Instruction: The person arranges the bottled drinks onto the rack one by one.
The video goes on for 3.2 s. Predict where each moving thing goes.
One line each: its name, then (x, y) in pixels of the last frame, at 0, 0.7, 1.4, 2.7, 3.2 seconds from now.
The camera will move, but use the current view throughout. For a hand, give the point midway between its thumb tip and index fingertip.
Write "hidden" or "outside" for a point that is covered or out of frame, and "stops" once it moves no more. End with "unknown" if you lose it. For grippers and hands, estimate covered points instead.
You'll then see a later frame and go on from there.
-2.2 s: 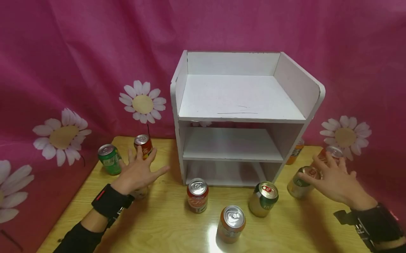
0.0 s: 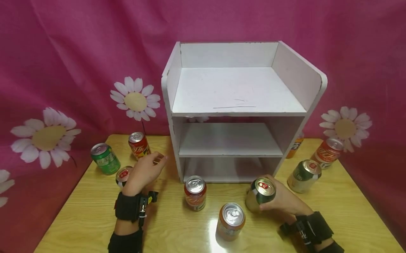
green and gold kvass can: (260, 194) (266, 190) (281, 158) (280, 93) (269, 85)
right hand: (257, 191) (262, 182) (275, 150) (275, 82) (266, 72)

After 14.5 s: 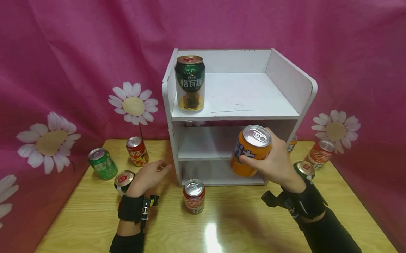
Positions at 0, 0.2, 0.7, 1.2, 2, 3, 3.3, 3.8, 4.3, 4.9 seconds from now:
orange Fanta can: (251, 151) (253, 146) (259, 126) (259, 107) (251, 92) (245, 88) (246, 88) (242, 87) (237, 85) (235, 85)
right hand: (246, 145) (248, 138) (252, 119) (252, 99) (245, 84) (241, 83) (239, 90) (236, 91) (231, 90) (229, 88)

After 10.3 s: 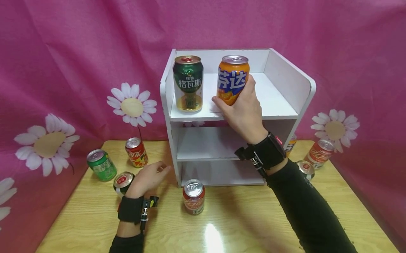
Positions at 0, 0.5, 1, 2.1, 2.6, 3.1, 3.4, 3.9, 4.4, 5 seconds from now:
right hand: (230, 87) (229, 90) (229, 91) (228, 91) (238, 90) (254, 118) (239, 156) (199, 190) (193, 189) (193, 194)

